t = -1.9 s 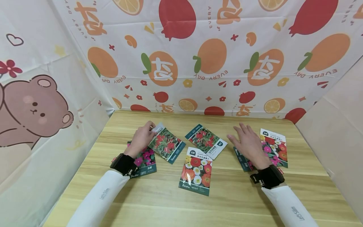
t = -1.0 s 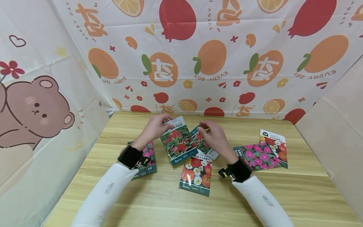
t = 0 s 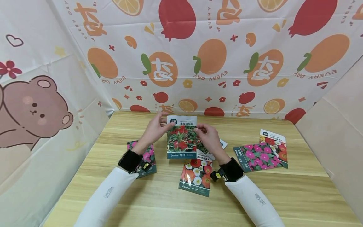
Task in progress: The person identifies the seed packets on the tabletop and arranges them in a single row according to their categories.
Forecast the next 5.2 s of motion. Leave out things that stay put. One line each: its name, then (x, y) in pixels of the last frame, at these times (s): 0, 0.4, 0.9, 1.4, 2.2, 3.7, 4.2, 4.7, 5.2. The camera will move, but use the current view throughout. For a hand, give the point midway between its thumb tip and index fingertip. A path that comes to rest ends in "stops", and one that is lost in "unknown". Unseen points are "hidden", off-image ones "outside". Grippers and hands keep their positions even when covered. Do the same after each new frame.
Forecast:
red flower seed packet: (181, 137) (182, 134) (173, 139) (169, 144) stops
red flower seed packet: (206, 143) (206, 143) (206, 143) (206, 143) (206, 143) (207, 140) (216, 141) stops
mixed poppy seed packet: (197, 173) (197, 173) (197, 173) (197, 173) (197, 173) (199, 172) (214, 174) stops
pink flower seed packet: (143, 160) (143, 160) (143, 160) (143, 160) (143, 160) (137, 158) (128, 158) stops
left hand: (170, 119) (168, 131) (160, 136) (156, 141) (159, 141) (140, 148) (131, 149) (147, 142) (168, 151)
right hand: (193, 129) (194, 128) (203, 129) (207, 130) (209, 130) (199, 154) (210, 155) (221, 143) (223, 142)

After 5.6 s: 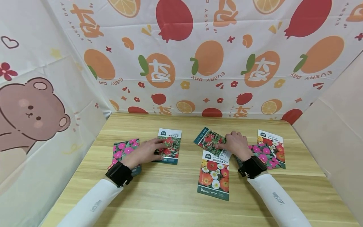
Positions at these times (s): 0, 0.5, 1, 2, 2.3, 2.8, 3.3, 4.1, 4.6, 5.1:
red flower seed packet: (214, 143) (214, 143) (213, 140) (198, 141) (196, 142) (195, 143) (191, 133) (191, 130) (192, 131) (194, 137)
left hand: (161, 155) (156, 154) (160, 142) (178, 135) (179, 135) (180, 140) (175, 135) (179, 136) (172, 135) (161, 132)
right hand: (221, 146) (221, 143) (222, 133) (206, 133) (204, 132) (204, 133) (212, 131) (211, 127) (213, 127) (212, 131)

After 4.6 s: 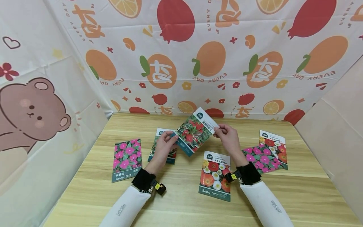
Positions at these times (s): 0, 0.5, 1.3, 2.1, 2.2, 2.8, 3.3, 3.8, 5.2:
red flower seed packet: (194, 132) (195, 138) (191, 148) (190, 147) (190, 148) (189, 149) (185, 150) (185, 148) (183, 146)
left hand: (174, 136) (162, 133) (167, 136) (182, 157) (182, 157) (179, 159) (175, 159) (175, 158) (166, 139)
right hand: (215, 128) (214, 132) (204, 135) (199, 133) (199, 133) (207, 133) (213, 138) (214, 140) (250, 142)

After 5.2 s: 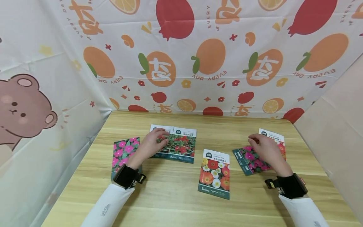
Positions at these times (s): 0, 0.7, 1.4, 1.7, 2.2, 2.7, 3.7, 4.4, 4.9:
mixed poppy seed packet: (215, 174) (215, 174) (215, 174) (215, 174) (214, 174) (214, 174) (212, 160) (209, 147) (207, 144)
left hand: (166, 139) (164, 138) (164, 138) (163, 137) (165, 138) (168, 139) (180, 142) (194, 147) (192, 146)
right hand: (250, 141) (277, 141) (245, 146) (226, 156) (219, 163) (219, 164) (222, 142) (220, 128) (222, 135)

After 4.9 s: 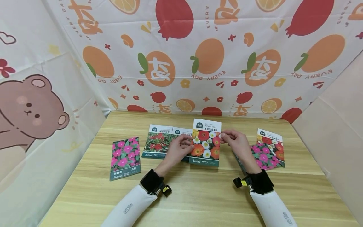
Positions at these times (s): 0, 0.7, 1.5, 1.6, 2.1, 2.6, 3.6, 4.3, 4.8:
mixed poppy seed packet: (206, 143) (207, 148) (208, 150) (208, 150) (207, 149) (206, 149) (211, 149) stops
left hand: (192, 145) (183, 136) stops
right hand: (221, 134) (221, 140) (219, 142) (214, 145) (204, 155) (206, 158) (274, 135) (272, 144) (275, 144)

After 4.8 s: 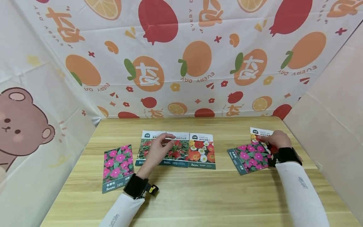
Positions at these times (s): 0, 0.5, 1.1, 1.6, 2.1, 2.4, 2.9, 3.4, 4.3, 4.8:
mixed poppy seed packet: (265, 143) (266, 142) (273, 135) (276, 125) (259, 123) (237, 127) (212, 134) (208, 137) (189, 134) (190, 137)
left hand: (172, 140) (173, 141) (173, 142) (174, 142) (174, 141) (175, 142) (186, 142) (196, 143) (177, 140) (177, 143)
right hand: (268, 142) (272, 136) (283, 124) (289, 114) (272, 114) (248, 118) (220, 124) (216, 126) (238, 158) (240, 152)

